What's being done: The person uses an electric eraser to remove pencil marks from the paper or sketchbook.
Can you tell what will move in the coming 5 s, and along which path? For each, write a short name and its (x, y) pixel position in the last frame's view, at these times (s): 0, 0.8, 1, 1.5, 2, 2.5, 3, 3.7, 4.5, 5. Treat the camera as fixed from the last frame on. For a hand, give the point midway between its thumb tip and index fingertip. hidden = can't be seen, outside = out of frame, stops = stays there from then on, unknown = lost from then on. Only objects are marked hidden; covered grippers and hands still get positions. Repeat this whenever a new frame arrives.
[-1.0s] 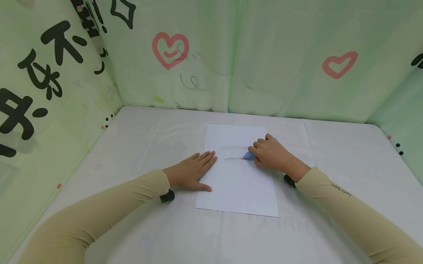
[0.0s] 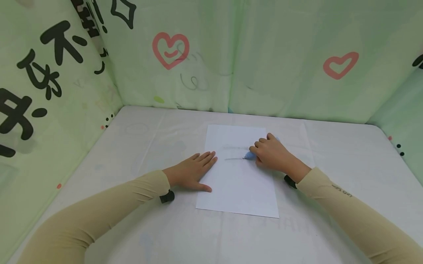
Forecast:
blue electric eraser: (251, 155) (251, 157) (251, 157) (252, 153) (252, 153) (261, 155) (257, 156) (251, 153) (256, 155) (250, 152)
right hand: (263, 153) (263, 153) (263, 153) (263, 151) (263, 150) (273, 156) (269, 155) (262, 152) (267, 154) (262, 152)

